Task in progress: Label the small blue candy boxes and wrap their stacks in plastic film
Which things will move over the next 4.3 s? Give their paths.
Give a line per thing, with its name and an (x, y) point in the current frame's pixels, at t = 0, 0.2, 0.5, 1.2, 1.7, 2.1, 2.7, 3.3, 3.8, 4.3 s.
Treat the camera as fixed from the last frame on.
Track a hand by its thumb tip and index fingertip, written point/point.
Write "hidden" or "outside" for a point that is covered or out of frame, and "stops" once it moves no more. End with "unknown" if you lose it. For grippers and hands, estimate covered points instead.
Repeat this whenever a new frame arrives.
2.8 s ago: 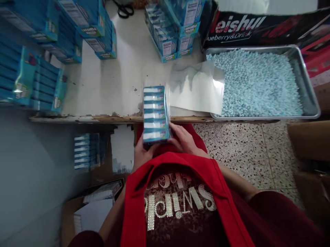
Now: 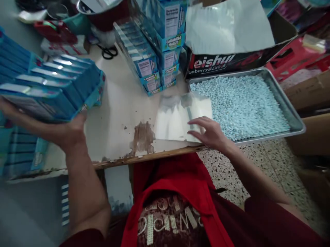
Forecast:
stack of blue candy boxes: hidden (108, 139) (133, 157) (145, 170) (142, 165) (142, 165) (142, 165) (142, 165) (139, 165) (144, 165)
clear plastic film sleeve: (183, 118) (184, 117) (184, 118) (138, 87) (131, 111) (130, 116) (137, 120) (130, 129) (125, 125) (132, 132)
right hand: (188, 130)/(187, 123) (182, 141)/(179, 137) (184, 136)/(183, 137) (132, 124)/(139, 129) (138, 129)/(139, 131) (135, 132)/(140, 130) (152, 137)/(154, 139) (143, 148)/(144, 150) (142, 150)/(143, 154) (152, 149)/(149, 151)

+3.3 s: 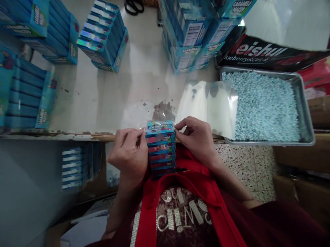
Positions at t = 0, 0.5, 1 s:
clear plastic film sleeve: (159, 106) (156, 100) (157, 111)
left hand: (141, 129)/(144, 132) (139, 134)/(144, 134) (156, 133)/(151, 128)

